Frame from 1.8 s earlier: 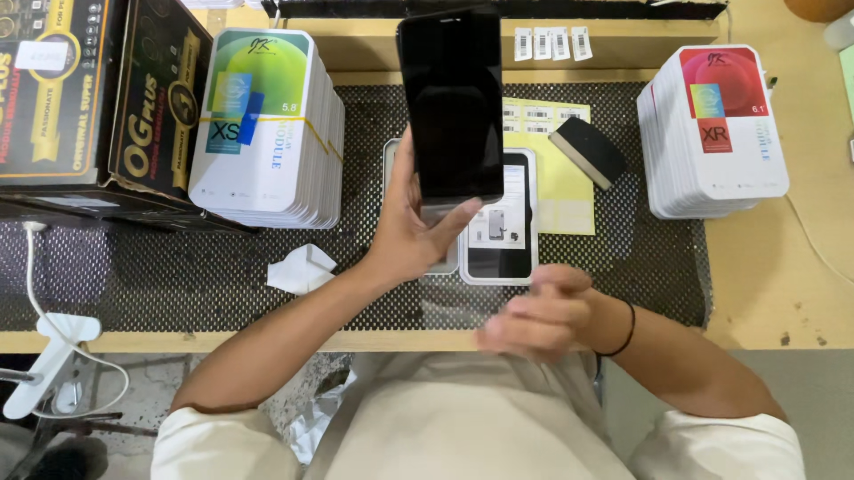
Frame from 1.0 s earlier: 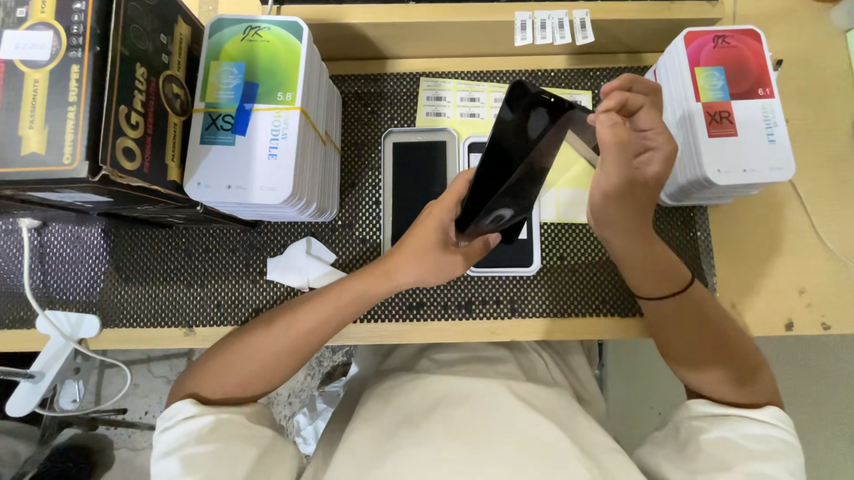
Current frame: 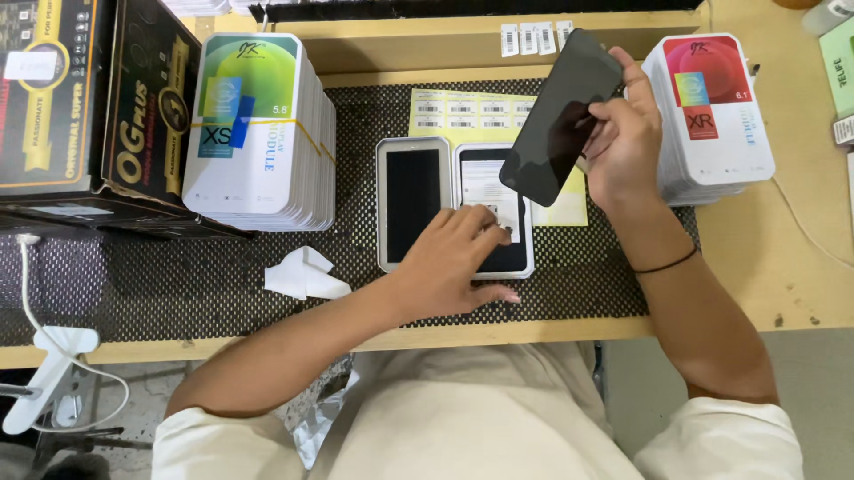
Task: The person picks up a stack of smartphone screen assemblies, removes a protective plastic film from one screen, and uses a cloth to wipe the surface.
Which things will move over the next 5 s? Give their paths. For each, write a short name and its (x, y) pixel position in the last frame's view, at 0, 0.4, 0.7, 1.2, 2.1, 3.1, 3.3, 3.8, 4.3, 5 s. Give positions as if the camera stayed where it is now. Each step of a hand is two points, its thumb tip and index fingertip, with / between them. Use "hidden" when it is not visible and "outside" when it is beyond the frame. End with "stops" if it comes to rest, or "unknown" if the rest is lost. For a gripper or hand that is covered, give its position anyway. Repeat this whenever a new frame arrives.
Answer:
smartphone screen assembly: (560, 117) (537, 145) (520, 187) (522, 207) stops
black squeegee with beige edge: (570, 139) (570, 139) (570, 139) (570, 139) (577, 127) (540, 240) (544, 239) (563, 240) (548, 248) (523, 239)
white tray with black foam and paper slip: (492, 209) (457, 196) (448, 192) stops
white tray lid with black foam: (414, 203) (380, 200) (372, 196) stops
left hand: (520, 301)/(505, 240) (480, 270)/(455, 231) (466, 268)/(443, 228) (479, 244)/(450, 225) (532, 154)/(516, 139) (530, 152)/(524, 144) (537, 145)/(525, 140) (530, 142)/(520, 136) stops
right hand: (599, 110)/(610, 50) (569, 126)/(571, 78) (542, 159)/(535, 121) (544, 185)/(533, 148) (571, 139)/(600, 120) (560, 254)/(535, 251) (564, 256)/(536, 255) (567, 256)/(540, 258) (558, 261)/(533, 266) (555, 251)/(520, 251)

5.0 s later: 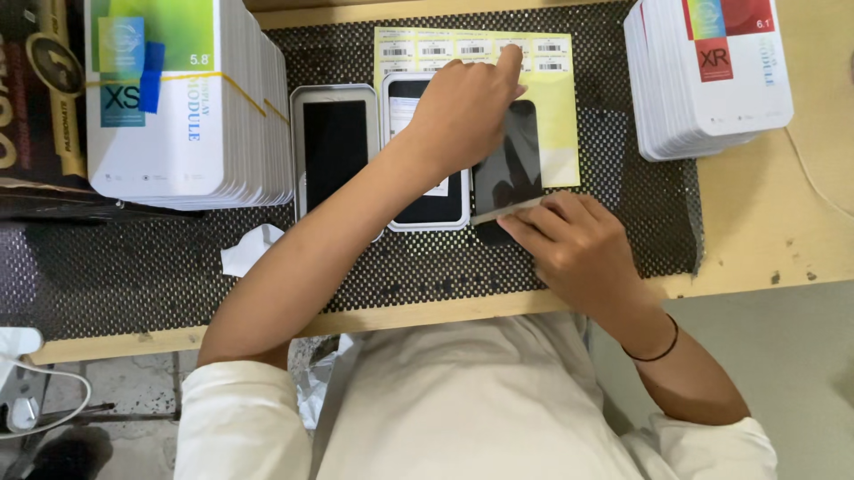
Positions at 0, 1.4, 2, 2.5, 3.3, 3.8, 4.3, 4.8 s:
smartphone screen assembly: (507, 167) (507, 167) (507, 167) (511, 165) (530, 153) (488, 154) (459, 155) (485, 80)
black squeegee with beige edge: (508, 220) (492, 147) (511, 81) (560, 85) (583, 104) stops
left hand: (510, 89)/(502, 85) (481, 70)/(494, 61) (445, 77)/(482, 40) (524, 167)/(478, 85) (536, 127)/(517, 85) (471, 83)/(476, 76) (447, 104)/(463, 19) (486, 134)/(440, 48)
right hand: (545, 218)/(505, 220) (538, 135)/(503, 143) (531, 90)/(508, 89) (563, 93)/(565, 39) (533, 109)/(480, 122) (494, 188)/(460, 161) (492, 187)/(458, 157) (495, 136)/(507, 114)

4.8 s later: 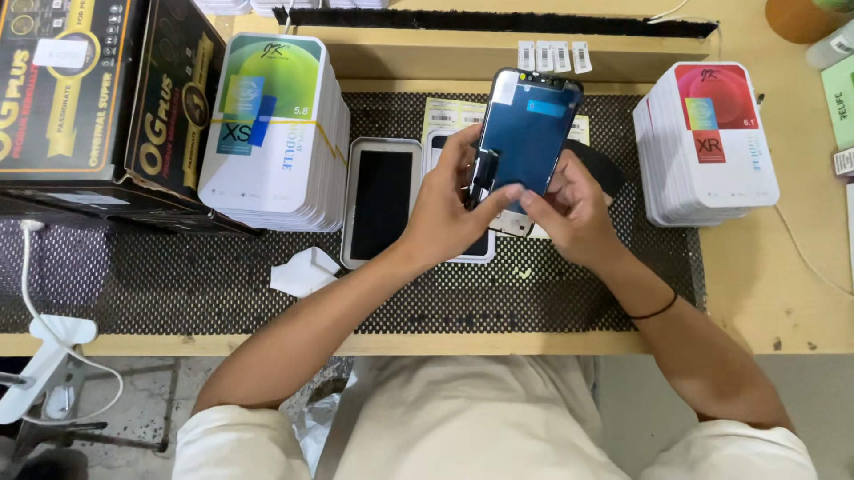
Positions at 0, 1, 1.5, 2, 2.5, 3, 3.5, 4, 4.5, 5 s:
smartphone screen assembly: (523, 149) (577, 154) (580, 153) (563, 157) (573, 154) (572, 154) (573, 154) (568, 152) (550, 159) (536, 153)
left hand: (521, 191)/(489, 123) (490, 188)/(506, 196) (492, 186)/(519, 185) (520, 205)/(513, 190) (519, 201)/(525, 183) (512, 204)/(526, 190) (515, 203)/(527, 190) (511, 199)/(525, 187) (510, 208)/(523, 193) (499, 194)/(506, 188)
right hand: (526, 194)/(537, 177) (571, 195)/(579, 136) (574, 194)/(583, 135) (562, 192)/(566, 139) (548, 188)/(564, 150) (522, 225)/(564, 140) (536, 195)/(576, 143) (543, 188)/(575, 142) (529, 197)/(557, 149) (533, 189)/(538, 147)

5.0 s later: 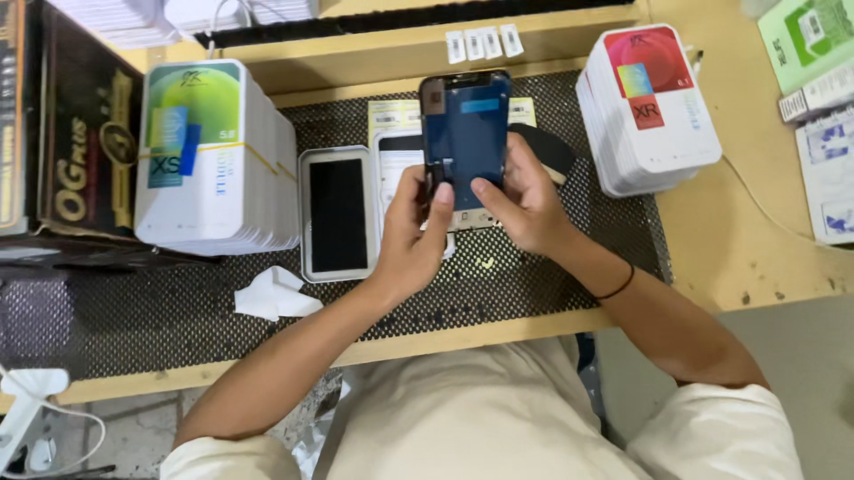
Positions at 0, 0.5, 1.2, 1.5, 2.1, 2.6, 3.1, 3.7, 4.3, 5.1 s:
smartphone screen assembly: (466, 147) (418, 145) (400, 159) (418, 165) (444, 181) (446, 181) (434, 172) (422, 164) (447, 181) (464, 188)
white barcode sticker: (455, 47) (455, 47) (497, 43) (489, 144) (507, 108) (517, 127) (496, 172) (474, 222) (454, 176) (471, 184)
left hand: (441, 191)/(448, 184) (399, 175)/(403, 174) (385, 181)/(394, 185) (423, 194)/(405, 190) (442, 220)/(426, 212) (445, 221)/(430, 209) (433, 216)/(379, 159) (420, 208)/(404, 167) (424, 216)/(444, 194) (436, 228)/(454, 207)
right hand: (475, 182)/(473, 139) (489, 126)/(473, 121) (475, 35)/(483, 46) (469, 142)/(498, 157) (479, 138)/(490, 122) (487, 132)/(496, 123) (458, 185)/(469, 187) (452, 233)/(451, 210) (452, 169)/(464, 166) (461, 183)/(484, 157)

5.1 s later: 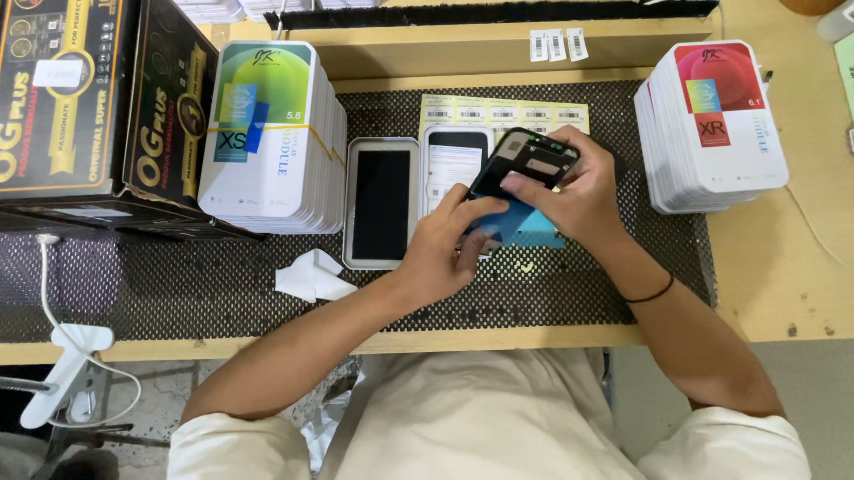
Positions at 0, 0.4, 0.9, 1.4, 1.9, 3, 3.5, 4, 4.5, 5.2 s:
smartphone screen assembly: (518, 187) (527, 195) (497, 174) (501, 189) stops
white barcode sticker: (523, 184) (535, 192) (504, 162) (510, 173) stops
left hand: (485, 224)/(510, 205) (481, 226)/(511, 208) (477, 206)/(465, 148) (498, 225)/(468, 150) (488, 215)/(466, 153) (490, 218)/(474, 162) (483, 213)/(467, 158) stops
right hand: (512, 182)/(539, 157) (532, 206)/(525, 160) (590, 137)/(509, 121) (518, 183)/(506, 158) (525, 174)/(517, 188) (531, 167)/(538, 212) (504, 193)/(503, 207) (490, 200)/(500, 212) (495, 200)/(490, 200) (489, 201)/(492, 197)

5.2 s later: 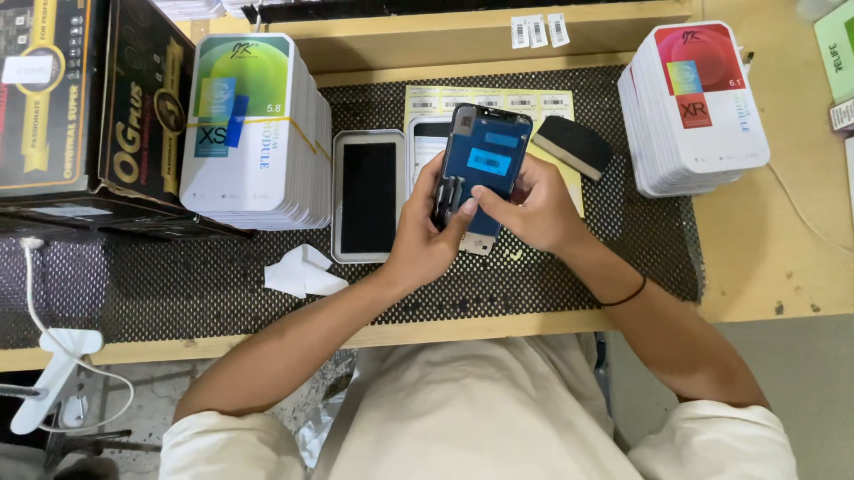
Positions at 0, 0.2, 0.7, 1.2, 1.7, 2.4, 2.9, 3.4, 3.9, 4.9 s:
smartphone screen assembly: (482, 176) (492, 180) (490, 182) (504, 185) (510, 188) (511, 193) (505, 188) (511, 191) (501, 184) (493, 178)
white barcode sticker: (488, 161) (499, 164) (498, 166) (509, 171) (514, 176) (513, 174) (513, 173) (516, 181) (509, 172) (503, 161)
left hand: (470, 198)/(454, 145) (479, 207)/(464, 151) (469, 200)/(452, 137) (459, 201)/(466, 150) (469, 213)/(477, 168) (470, 220)/(480, 177) (465, 208)/(476, 167) (465, 209)/(477, 173) (456, 200)/(466, 163) (453, 196)/(459, 162)
right hand: (475, 188)/(478, 184) (495, 165)/(508, 199) (472, 187)/(478, 184) (498, 145)/(510, 186) (493, 153)/(512, 185) (478, 159)/(497, 168) (473, 183)/(489, 158) (507, 157)/(511, 175) (516, 179)/(514, 185) (491, 171)/(500, 140)

